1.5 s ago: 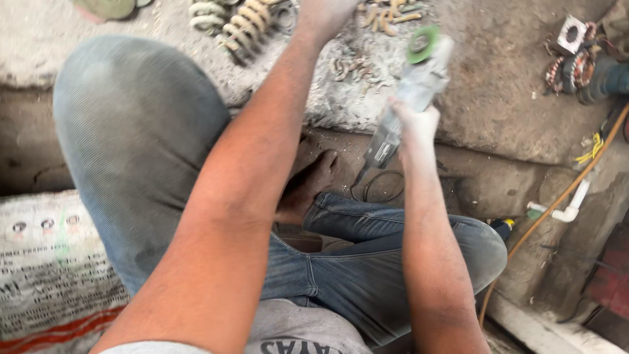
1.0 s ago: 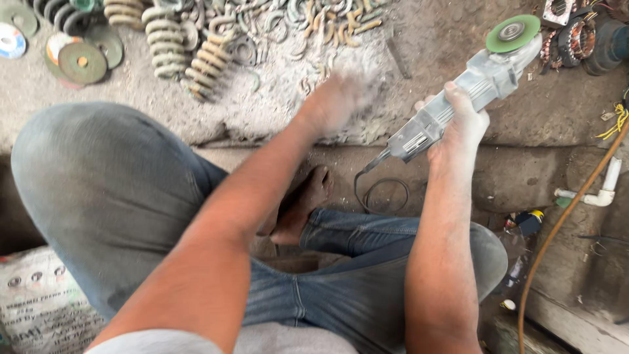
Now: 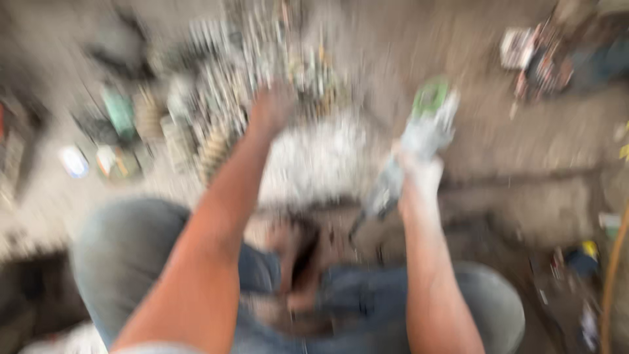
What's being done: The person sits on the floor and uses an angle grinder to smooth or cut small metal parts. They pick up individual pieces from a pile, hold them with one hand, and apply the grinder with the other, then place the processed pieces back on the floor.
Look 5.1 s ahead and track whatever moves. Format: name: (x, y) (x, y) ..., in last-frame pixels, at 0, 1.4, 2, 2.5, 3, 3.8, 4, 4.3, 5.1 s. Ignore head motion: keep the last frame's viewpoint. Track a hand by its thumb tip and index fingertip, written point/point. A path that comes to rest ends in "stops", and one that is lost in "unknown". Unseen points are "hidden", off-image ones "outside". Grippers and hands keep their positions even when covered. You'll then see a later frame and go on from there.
grey angle grinder with green disc: (413, 149) (377, 184) (362, 189) (363, 188) (358, 194) (355, 194) stops
small curved metal piece: hidden (320, 141) (324, 144) (328, 148) (329, 155) (324, 154) (322, 154) (322, 154) (324, 158)
left hand: (289, 101)/(290, 89) (296, 146)/(300, 148) (305, 145)/(303, 149) (305, 149)/(311, 153) (304, 149)/(309, 157) (301, 153)/(309, 154) (300, 155)/(307, 154) (299, 156)/(309, 151) (313, 163)/(315, 157)
right hand: (398, 148)/(404, 141) (360, 184)/(367, 179) (346, 192)/(354, 187) (346, 192)/(354, 187) (344, 201)/(351, 193) (339, 200)/(348, 191) (334, 200)/(344, 191) stops

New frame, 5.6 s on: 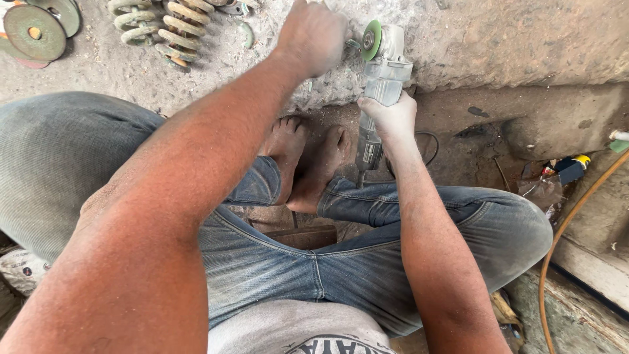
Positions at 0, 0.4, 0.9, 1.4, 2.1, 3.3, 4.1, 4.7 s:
grey angle grinder with green disc: (381, 94) (384, 93) (399, 83) (396, 84) (390, 85) (393, 82) (400, 81) (406, 80)
small curved metal piece: (352, 44) (355, 41) (338, 11) (328, 14) hidden hidden hidden hidden
left hand: (336, 39)/(326, 46) (332, 46)/(331, 46) (318, 3)/(323, 5) (310, 13)/(313, 16) (341, 2)/outside (345, 7)/(347, 8) outside outside
right hand: (362, 100)/(369, 91) (364, 99)/(371, 89) (379, 86)/(385, 77) (375, 88)/(384, 77) (368, 90)/(380, 76) (374, 85)/(384, 75) (380, 85)/(388, 76) (386, 81)/(394, 75)

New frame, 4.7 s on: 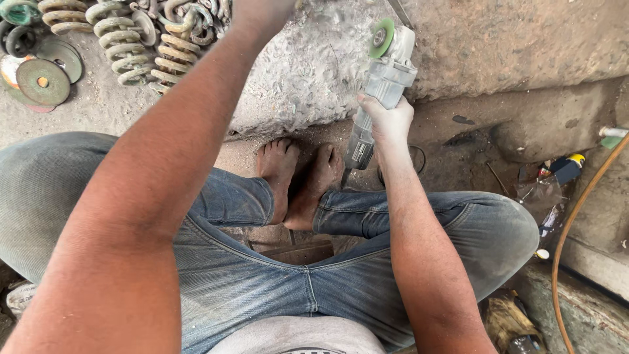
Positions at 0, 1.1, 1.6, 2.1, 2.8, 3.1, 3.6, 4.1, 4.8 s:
grey angle grinder with green disc: (380, 94) (360, 108) (359, 108) (358, 109) (358, 109) (370, 98) (381, 99) (391, 91) (398, 80)
small curved metal piece: hidden (332, 63) (332, 60) (332, 64) (331, 34) (322, 34) hidden hidden hidden
left hand: outside/(296, 3) (317, 60)/(325, 51) (314, 61)/(323, 50) (314, 65)/(318, 59) (320, 40)/(318, 44) (296, 37)/(295, 37) (332, 36)/(334, 38) (330, 6)/outside outside
right hand: (362, 97)/(369, 91) (343, 114)/(348, 104) (341, 117)/(348, 107) (342, 117)/(349, 107) (342, 117)/(349, 105) (353, 103)/(359, 94) (366, 98)/(371, 92) (377, 89)/(384, 82) (386, 72)/(395, 62)

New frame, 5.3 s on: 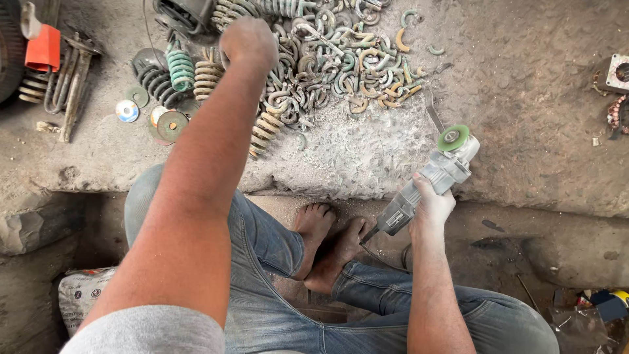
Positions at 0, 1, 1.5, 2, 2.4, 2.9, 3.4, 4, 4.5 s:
grey angle grinder with green disc: (429, 181) (430, 177) (431, 205) (406, 196) (402, 196) (400, 195) (402, 196) (407, 189) (404, 191)
pale green coil spring: (283, 7) outside (384, 146) (379, 144) (378, 146) (379, 146) (377, 142) (368, 129) (375, 141)
left hand: (262, 48)/(255, 45) outside (385, 164)/(384, 139) (367, 158)/(378, 137) (366, 148)/(377, 145) (365, 153)/(376, 139) (371, 154)/(379, 137) (368, 146)/(366, 126) (368, 155)/(378, 131)
right hand: (417, 176)/(425, 171) (417, 170)/(426, 163) (410, 209)/(425, 195) (387, 201)/(398, 190) (385, 202)/(396, 189) (382, 200)/(393, 189) (387, 200)/(396, 189) stops

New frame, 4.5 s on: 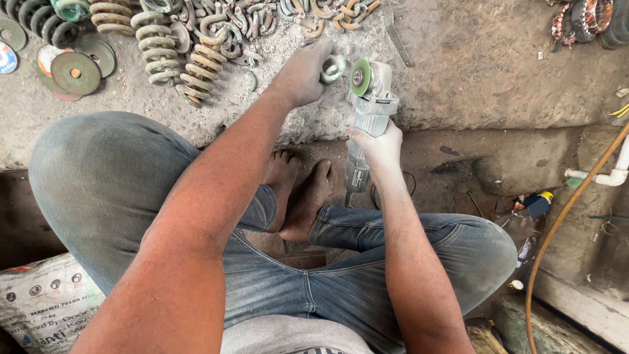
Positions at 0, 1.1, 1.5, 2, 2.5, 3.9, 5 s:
left hand: (327, 87)/(335, 57) (331, 91)/(341, 69) (331, 90)/(341, 69) (338, 89)/(336, 63) (329, 83)/(336, 55) (325, 77)/(336, 63) (338, 78)/(349, 50)

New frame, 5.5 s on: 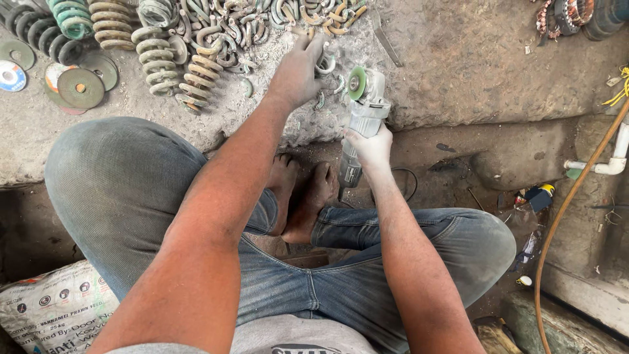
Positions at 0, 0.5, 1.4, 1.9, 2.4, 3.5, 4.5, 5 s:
pale green coil spring: (324, 64) (323, 65) (332, 73) (328, 74) (320, 64) (319, 69) (329, 71) (325, 81)
left hand: (327, 86)/(323, 46) (313, 77)/(317, 63) (319, 86)/(330, 71) (324, 79)/(325, 67) (322, 83)/(320, 63) (318, 80)/(315, 68) (319, 82)/(323, 63) (333, 87)/(343, 59)

